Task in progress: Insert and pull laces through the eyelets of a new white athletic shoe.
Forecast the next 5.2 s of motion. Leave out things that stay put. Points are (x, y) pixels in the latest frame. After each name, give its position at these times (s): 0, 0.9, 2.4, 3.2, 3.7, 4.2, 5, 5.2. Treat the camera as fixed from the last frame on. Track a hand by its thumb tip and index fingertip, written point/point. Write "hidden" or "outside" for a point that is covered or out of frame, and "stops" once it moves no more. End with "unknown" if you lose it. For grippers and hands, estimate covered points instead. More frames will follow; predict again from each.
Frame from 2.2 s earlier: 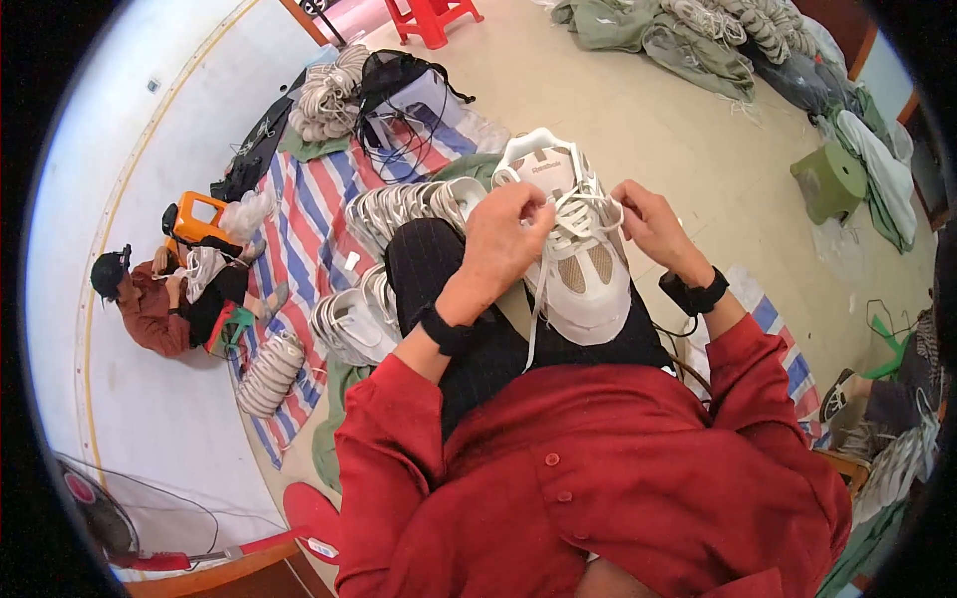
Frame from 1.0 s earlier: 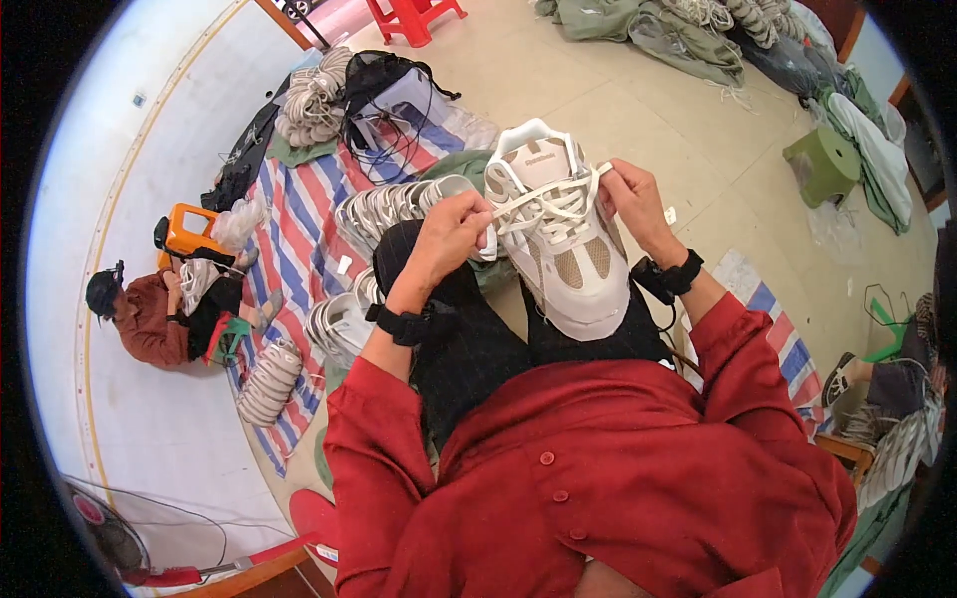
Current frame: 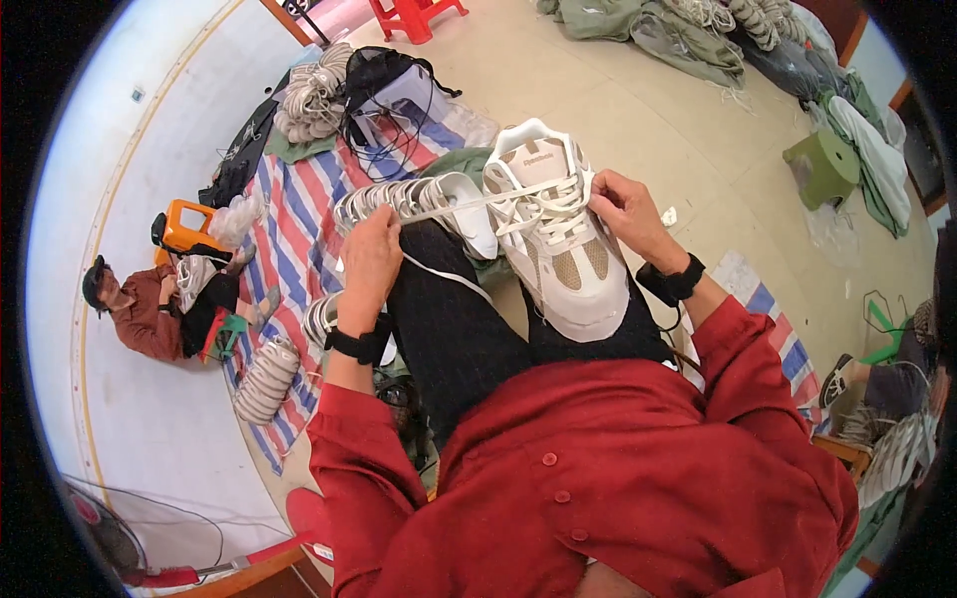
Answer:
left hand: (400, 228)/(395, 221) (526, 209)/(519, 207) (515, 203)/(516, 191) (498, 188)/(497, 188) (471, 191)/(473, 192) (454, 216)/(457, 219) (390, 260)/(388, 252) (401, 241)/(404, 226)
right hand: (591, 196)/(596, 200) (581, 190)/(583, 190) (625, 162)/(620, 148) (572, 155)/(573, 158) (610, 160)/(602, 150) (625, 152)/(630, 153) (666, 197)/(663, 191) (634, 174)/(627, 160)

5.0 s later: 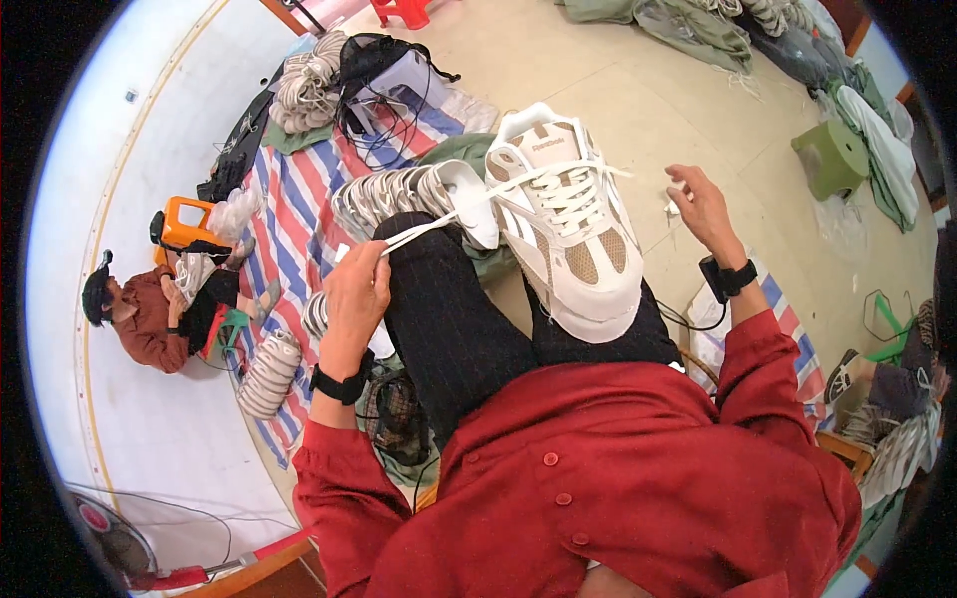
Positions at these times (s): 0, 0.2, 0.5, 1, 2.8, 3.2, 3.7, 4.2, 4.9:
left hand: (386, 259)/(383, 250) (396, 239)/(398, 223) (527, 209)/(533, 193) (539, 203)/(539, 190) (520, 180)/(516, 161) (520, 180)/(516, 159) (522, 181)/(515, 163) (518, 177)/(523, 156) (505, 185)/(500, 182)
right hand: (675, 185)/(672, 179) (642, 162)/(635, 147) (570, 154)/(563, 151) (575, 161)/(579, 163) (583, 177)/(581, 168) (578, 178)/(580, 170) (580, 163)/(585, 156) (599, 153)/(589, 141) (591, 156)/(594, 151)

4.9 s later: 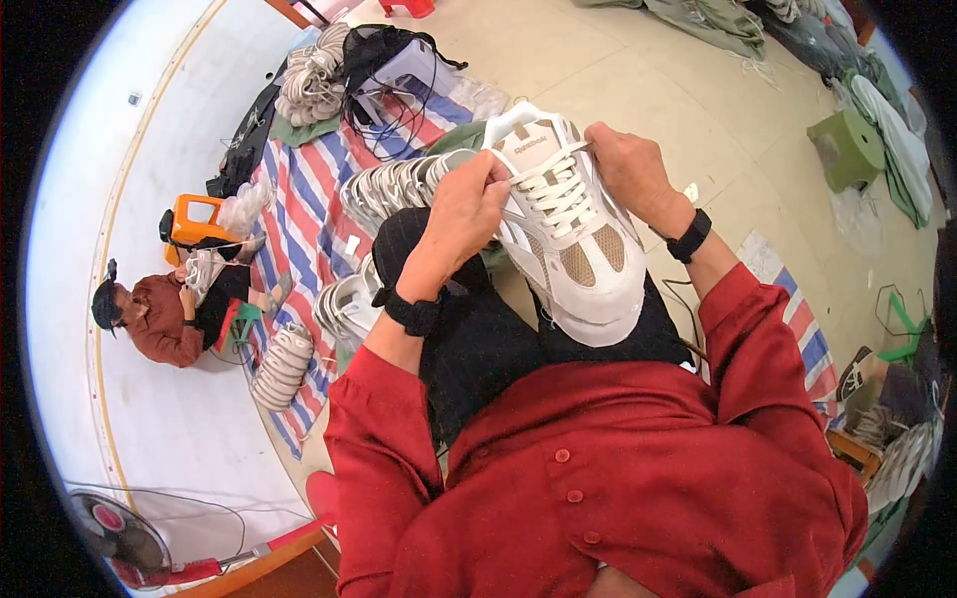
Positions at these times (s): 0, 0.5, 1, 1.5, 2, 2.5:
left hand: (502, 183)/(497, 179) (408, 236)/(410, 228) (338, 294)/(337, 290) (332, 338)/(331, 345) (342, 348)/(343, 344) (351, 351)/(351, 349)
right hand: (594, 148)/(597, 143) (650, 145)/(646, 140) (726, 186)/(729, 188) (749, 219)/(752, 224) (750, 244)/(749, 248) (749, 258)/(747, 261)

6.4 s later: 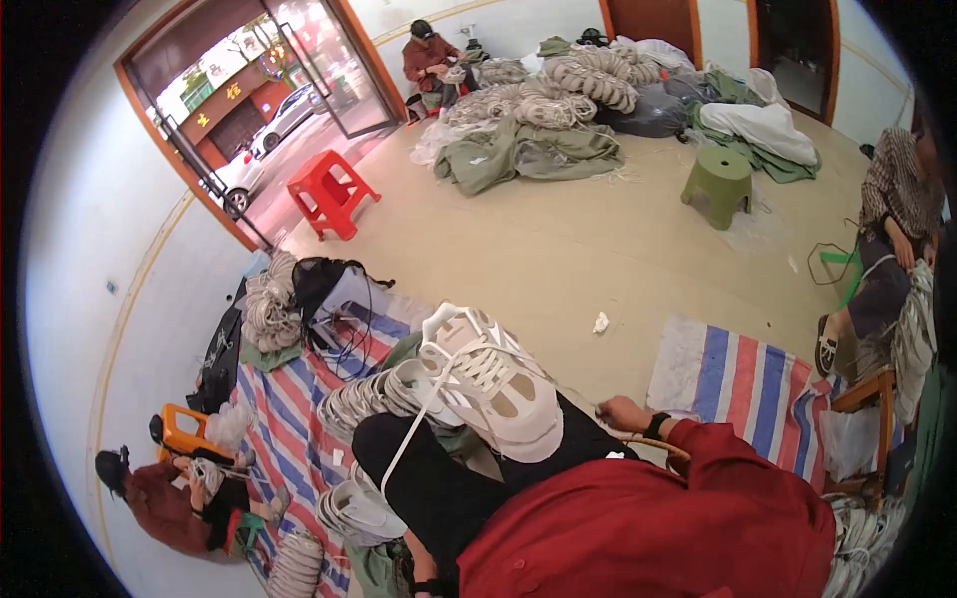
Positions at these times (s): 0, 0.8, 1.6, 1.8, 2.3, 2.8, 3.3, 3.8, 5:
right hand: (600, 418)/(602, 415) (516, 313)/(511, 308) (518, 315)/(512, 305) (500, 316)/(498, 314) (491, 322)/(489, 319) (484, 326)/(489, 323) (485, 329)/(493, 328) (486, 327)/(493, 326) (529, 367)/(514, 339)

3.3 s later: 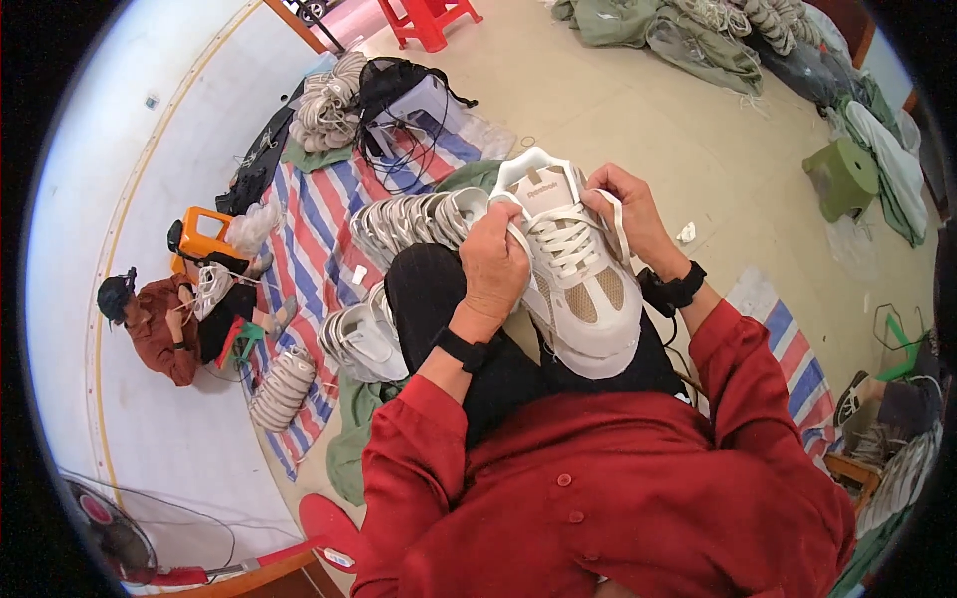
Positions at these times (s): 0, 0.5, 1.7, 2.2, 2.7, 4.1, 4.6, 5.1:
white and beige shoe upper: (573, 263) (568, 261) (547, 269) (571, 268) (566, 264) stops
left hand: (507, 225)/(515, 210) (515, 222)/(528, 200) (490, 224)/(500, 210) (487, 224)/(497, 211) (483, 225)/(495, 210) (487, 230)/(499, 213) (491, 231)/(502, 214) (502, 232)/(509, 212)
right hand: (582, 194)/(590, 197) (583, 193)/(591, 195) (680, 305)/(704, 270) (632, 357)/(626, 336) (603, 356)/(600, 337) (609, 340)/(611, 325) stops

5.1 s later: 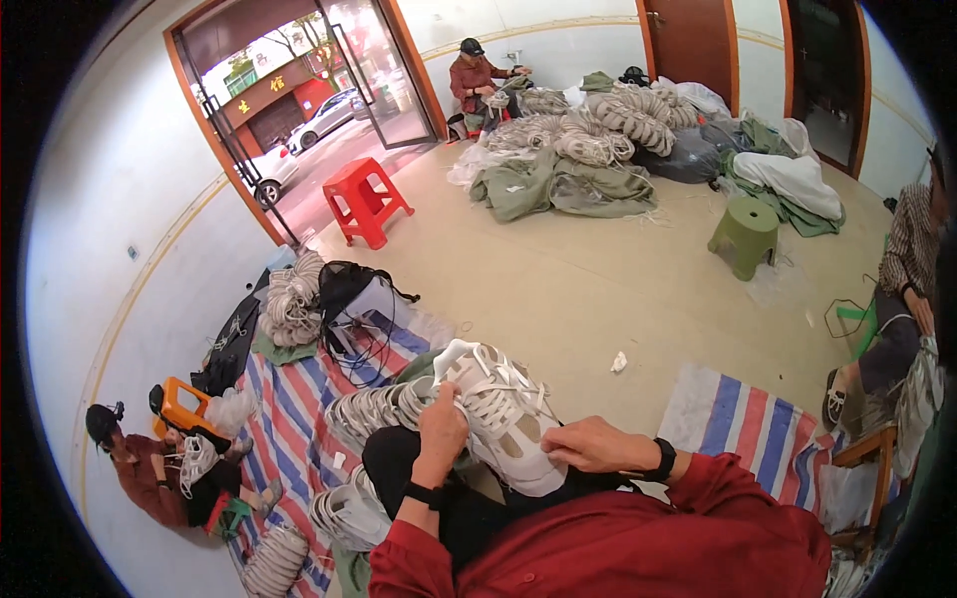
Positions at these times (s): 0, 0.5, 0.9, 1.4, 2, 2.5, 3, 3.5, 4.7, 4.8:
left hand: (454, 405)/(456, 390) (457, 406)/(454, 392) (455, 400)/(452, 397) (458, 404)/(459, 406) (452, 410)/(454, 413) (452, 405)/(455, 411) (460, 404)/(456, 397) (446, 399)/(450, 386) (458, 414)/(455, 407) (456, 409)/(453, 402)
right hand: (553, 457)/(551, 448) (517, 393)/(515, 386) (467, 373)/(463, 369) (476, 392)/(470, 388) (466, 399)/(463, 394) (469, 401)/(460, 399) (465, 395)/(461, 392) (468, 365)/(468, 367) (485, 378)/(484, 371) (484, 378)/(483, 372)

